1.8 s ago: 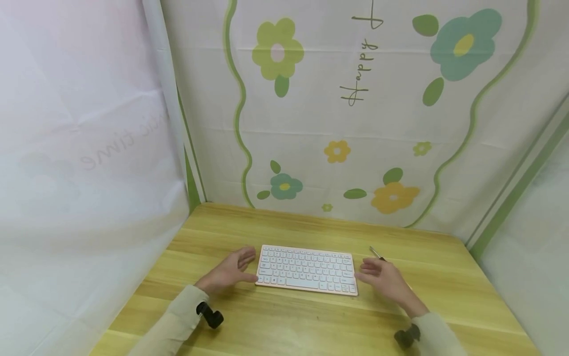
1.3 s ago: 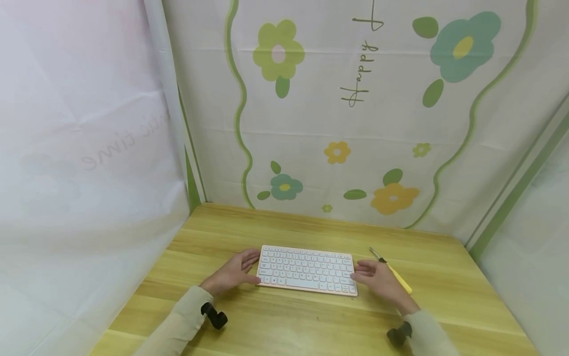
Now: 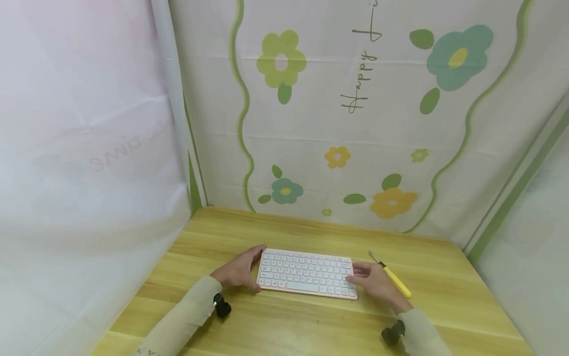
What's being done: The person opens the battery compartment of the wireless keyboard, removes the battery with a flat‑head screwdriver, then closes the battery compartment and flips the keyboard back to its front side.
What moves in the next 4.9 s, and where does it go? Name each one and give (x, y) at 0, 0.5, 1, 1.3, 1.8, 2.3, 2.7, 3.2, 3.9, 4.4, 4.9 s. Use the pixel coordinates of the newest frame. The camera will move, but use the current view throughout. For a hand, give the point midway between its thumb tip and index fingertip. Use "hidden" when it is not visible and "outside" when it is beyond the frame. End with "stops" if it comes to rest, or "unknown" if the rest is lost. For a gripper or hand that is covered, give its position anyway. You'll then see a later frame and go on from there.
pink wireless keyboard with white keys: (308, 273) (307, 268) (311, 259) (308, 252) (306, 248) (311, 249) (312, 249) (316, 249) (321, 248) (319, 246) (307, 261)
left hand: (262, 270) (263, 258) (275, 237) (288, 218) (308, 210) (313, 218) (315, 230) (303, 266) (309, 279) (279, 267) (262, 256)
right hand: (350, 275) (355, 268) (331, 243) (314, 223) (312, 209) (317, 212) (317, 213) (327, 213) (334, 214) (357, 226) (356, 264)

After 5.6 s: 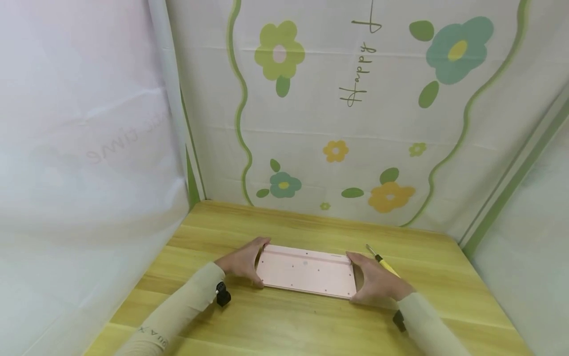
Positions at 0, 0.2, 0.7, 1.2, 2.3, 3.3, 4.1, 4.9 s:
right hand: (350, 279) (349, 279) (349, 279) (379, 263) (383, 266) (335, 261) stops

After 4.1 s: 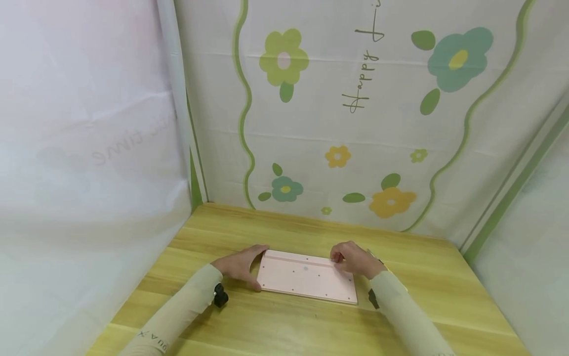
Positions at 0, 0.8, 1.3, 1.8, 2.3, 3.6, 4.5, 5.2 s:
right hand: (335, 266) (336, 265) (336, 265) (340, 265) (342, 262) (349, 253) (394, 277) (392, 283)

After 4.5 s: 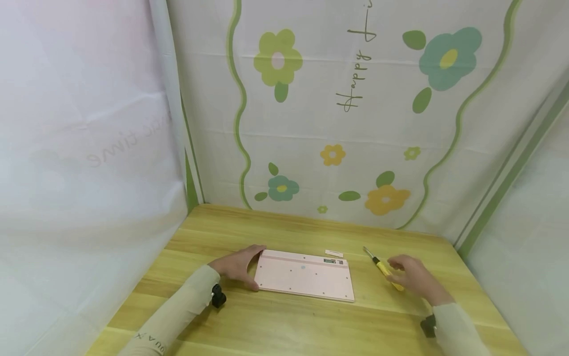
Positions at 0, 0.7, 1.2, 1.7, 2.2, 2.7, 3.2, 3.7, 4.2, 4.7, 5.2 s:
yellow-handled flat-head screwdriver: (384, 270) (384, 269) (383, 266) (387, 264) (380, 263) (361, 258) (354, 255) (343, 251) (352, 252) (360, 259) (361, 262)
right hand: (390, 274) (388, 279) (389, 276) (395, 273) (389, 270) (371, 263) (364, 258) (354, 253) (361, 256) (370, 263) (371, 268)

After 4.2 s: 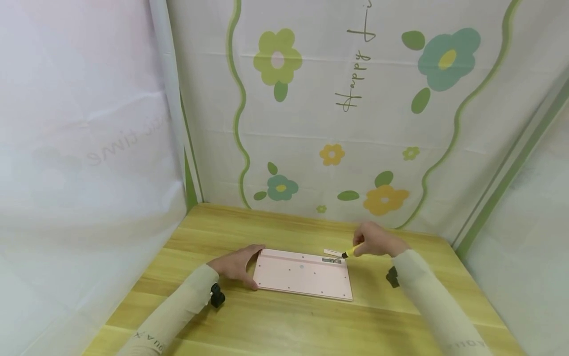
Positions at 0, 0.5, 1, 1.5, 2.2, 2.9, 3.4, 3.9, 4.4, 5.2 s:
yellow-handled flat-head screwdriver: (350, 251) (358, 259) (359, 262) (360, 262) (364, 260) (389, 258) (394, 268) (386, 272) (387, 273) hidden
right hand: (359, 256) (368, 262) (369, 267) (369, 268) (370, 265) (395, 264) (400, 276) (395, 282) (392, 279) (346, 263)

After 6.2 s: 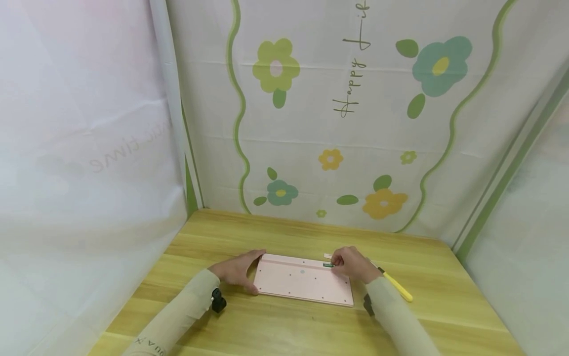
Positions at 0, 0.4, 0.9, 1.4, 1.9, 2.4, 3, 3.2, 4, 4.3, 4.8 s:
green battery: (329, 265) (329, 264) (332, 264) (357, 262) (362, 272) (362, 273) (363, 273) (363, 273) hidden hidden hidden
right hand: (333, 270) (334, 272) (338, 268) (364, 268) (369, 278) (369, 281) (365, 272) (358, 265) (335, 259) stops

